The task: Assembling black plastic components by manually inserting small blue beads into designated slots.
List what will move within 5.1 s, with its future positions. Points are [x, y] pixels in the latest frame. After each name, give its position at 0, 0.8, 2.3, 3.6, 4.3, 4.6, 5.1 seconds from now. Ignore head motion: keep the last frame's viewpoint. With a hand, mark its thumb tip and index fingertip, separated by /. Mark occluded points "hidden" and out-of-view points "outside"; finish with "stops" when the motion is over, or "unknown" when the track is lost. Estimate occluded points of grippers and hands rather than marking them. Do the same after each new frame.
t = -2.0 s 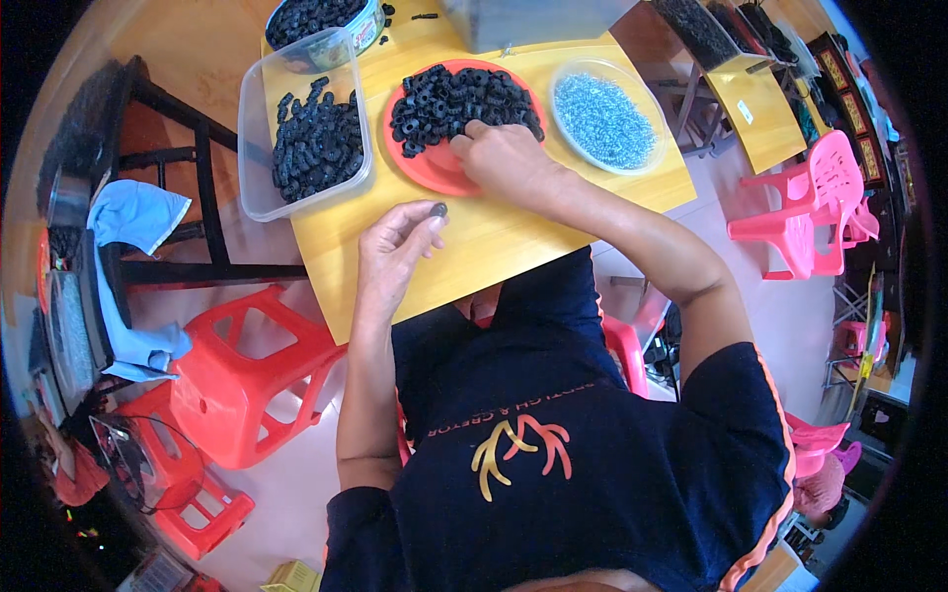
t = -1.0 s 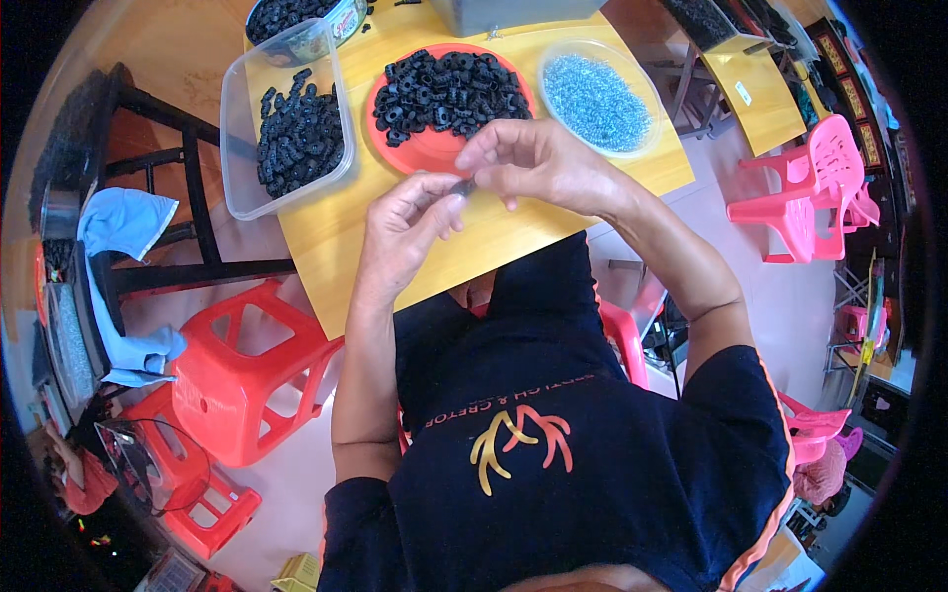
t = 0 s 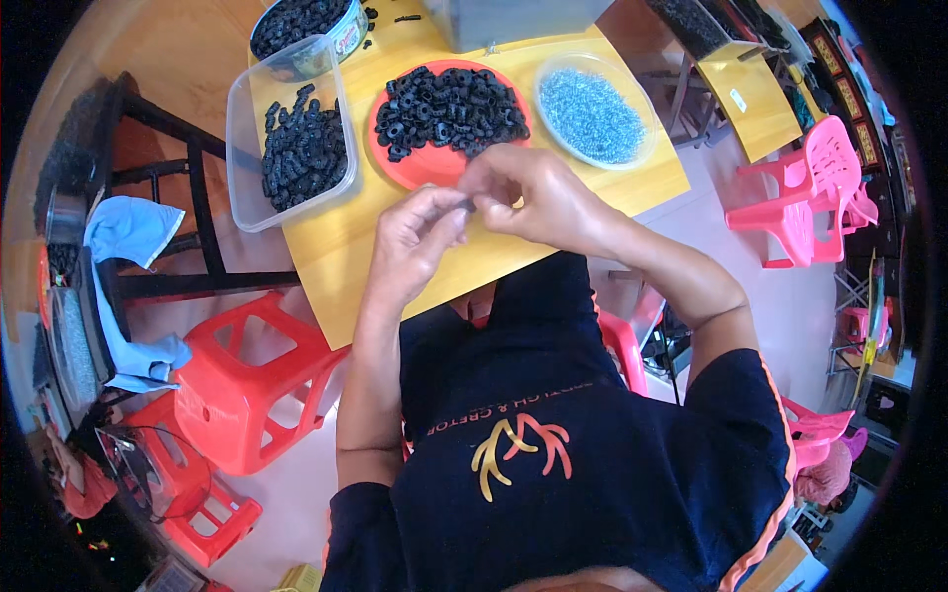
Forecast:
small black plastic piece: hidden hidden hidden hidden [511, 138] [503, 168] [503, 186]
left hand: [464, 216]/[467, 206] [469, 210]/[473, 201] [491, 220]/[486, 191] [343, 164]/[318, 120] [480, 185]/[480, 161] [492, 181]/[494, 154] [495, 194]/[498, 179]
right hand: [483, 205]/[471, 189] [498, 205]/[511, 195] [501, 193]/[488, 209] [531, 130]/[538, 122] [527, 145]/[524, 128] [513, 179]/[505, 170] [520, 189]/[509, 187]

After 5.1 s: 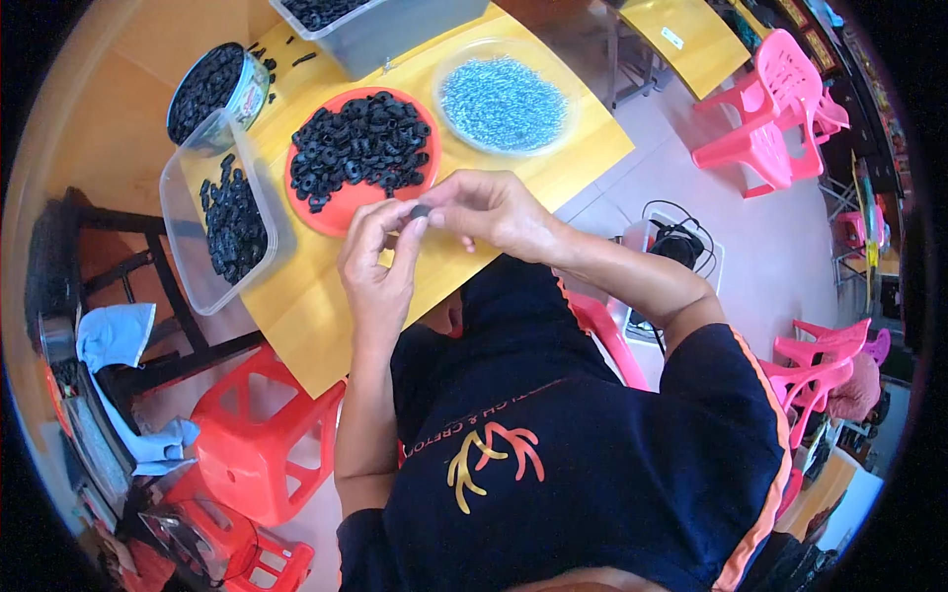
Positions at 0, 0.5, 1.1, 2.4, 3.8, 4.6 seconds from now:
small black plastic piece: [419, 212] [403, 215] [423, 217] [425, 220] hidden [442, 207]
right hand: [434, 211]/[425, 210] [521, 128]/[515, 117] [519, 131]/[513, 123] [537, 125]/[535, 116] [525, 99]/[517, 89] [523, 103]/[520, 98]

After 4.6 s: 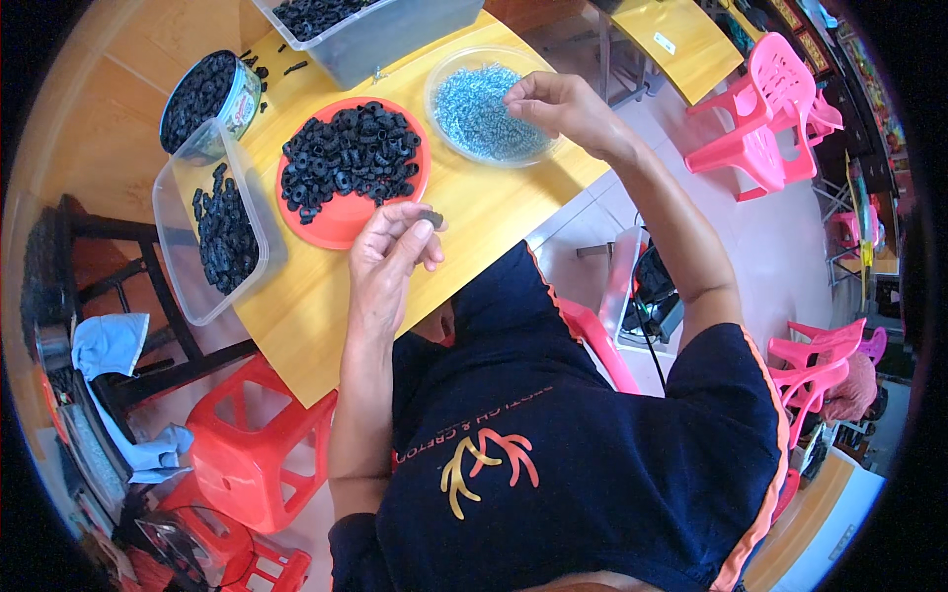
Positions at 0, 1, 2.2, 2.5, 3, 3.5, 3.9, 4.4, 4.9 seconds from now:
small black plastic piece: [431, 218] [429, 215] [352, 266] [350, 260] [344, 260] [339, 252] [351, 248] [364, 252] [369, 270]
small blue bead: [507, 104] [438, 201] hidden hidden hidden hidden hidden hidden hidden
small black plastic piece: hidden hidden hidden hidden hidden [355, 208] [361, 234] [367, 245] [376, 265]
left hand: [423, 223]/[427, 210] [422, 226]/[422, 211] [350, 277]/[346, 265] [349, 272]/[346, 260] [343, 270]/[341, 259] [335, 264]/[336, 248] [345, 262]/[344, 239] [361, 265]/[358, 245] [364, 278]/[365, 262]
right hand: [513, 112]/[510, 107] [452, 206]/[446, 198] [392, 198]/[388, 190] [391, 198]/[389, 190] [378, 203]/[376, 195] [363, 213]/[361, 207] [372, 226]/[357, 224] [375, 243]/[370, 240] [389, 263]/[382, 260]

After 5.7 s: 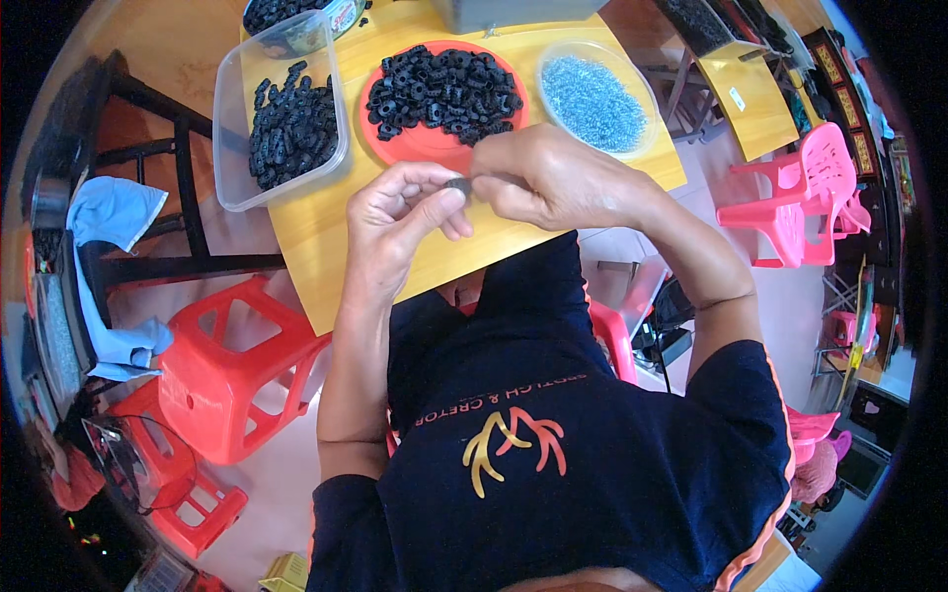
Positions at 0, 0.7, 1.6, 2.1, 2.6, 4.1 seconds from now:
left hand: [453, 194]/[455, 180] [463, 189]/[463, 169] [474, 203]/[475, 173] [471, 214]/[472, 189] [480, 211]/[485, 186] [435, 181]/[434, 161]
right hand: [487, 189]/[494, 182] [480, 174]/[471, 190] [488, 171]/[468, 205] [484, 185]/[463, 210] [506, 167]/[453, 194] [464, 150]/[461, 138]

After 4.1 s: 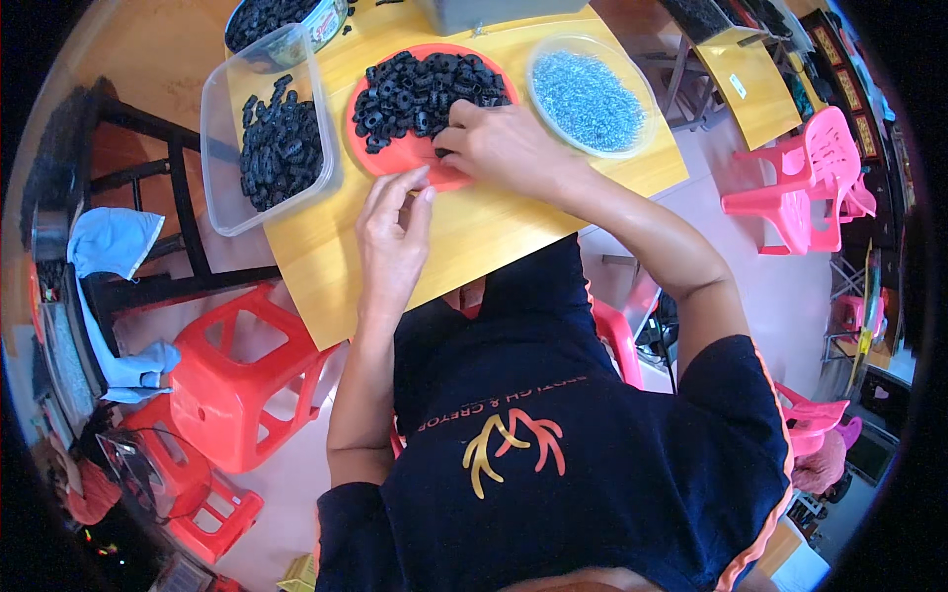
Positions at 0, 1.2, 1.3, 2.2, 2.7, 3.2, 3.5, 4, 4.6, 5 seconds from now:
small black plastic piece: hidden [482, 196] [486, 195] [480, 198] [481, 197] [480, 197] [489, 191] [522, 187] [453, 220] [433, 220]
small blue bead: hidden hidden hidden hidden hidden hidden [586, 113] [535, 172] hidden hidden
left hand: [428, 191]/[425, 171] [472, 204]/[468, 182] [475, 205]/[476, 186] [478, 206]/[477, 193] [475, 206]/[478, 193] [475, 206]/[475, 193] [481, 200]/[486, 190] [513, 197]/[519, 184] [447, 229]/[453, 219] [425, 228]/[432, 218]
right hand: [456, 157]/[453, 144] [501, 207]/[494, 186] [503, 208]/[496, 187] [585, 139]/[577, 124] [587, 138]/[577, 124] [584, 129]/[575, 117] [593, 116]/[587, 109] [547, 179]/[537, 172] [504, 175]/[495, 158] [480, 165]/[465, 147]

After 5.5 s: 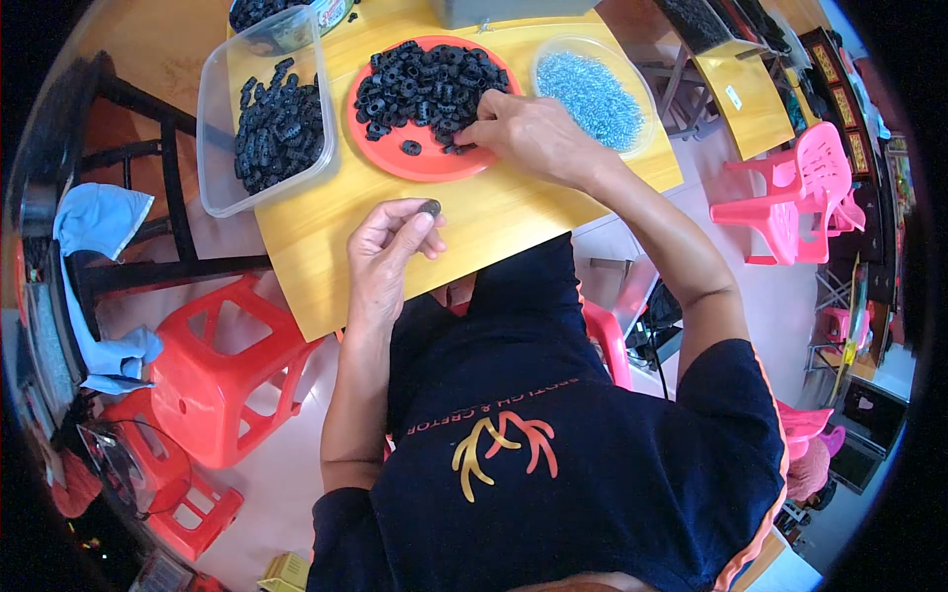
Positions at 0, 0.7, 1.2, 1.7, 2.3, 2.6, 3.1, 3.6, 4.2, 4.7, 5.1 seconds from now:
small black plastic piece: [430, 207] [428, 204] [435, 195] [455, 187] [462, 192] [468, 199] [471, 201] [474, 190] [478, 190] hidden hidden
small black plastic piece: hidden hidden [471, 167] [478, 179] [474, 186] [478, 198] [481, 201] [483, 189] [486, 189] hidden hidden
left hand: [424, 217]/[429, 206] [423, 212]/[428, 202] [426, 204]/[432, 191] [445, 198]/[453, 180] [456, 201]/[460, 185] [460, 208]/[466, 192] [466, 210]/[471, 198] [478, 200]/[477, 174] [471, 196]/[470, 162] [319, 146]/[300, 103] [458, 211]/[463, 181]
right hand: [487, 144]/[472, 138] [473, 165]/[469, 157] [481, 167]/[463, 165] [492, 181]/[470, 173] [483, 185]/[478, 182] [494, 205]/[497, 200] [490, 204]/[492, 218] [501, 167]/[479, 198] [505, 178]/[486, 208] [597, 117]/[597, 109] [584, 124]/[588, 116]

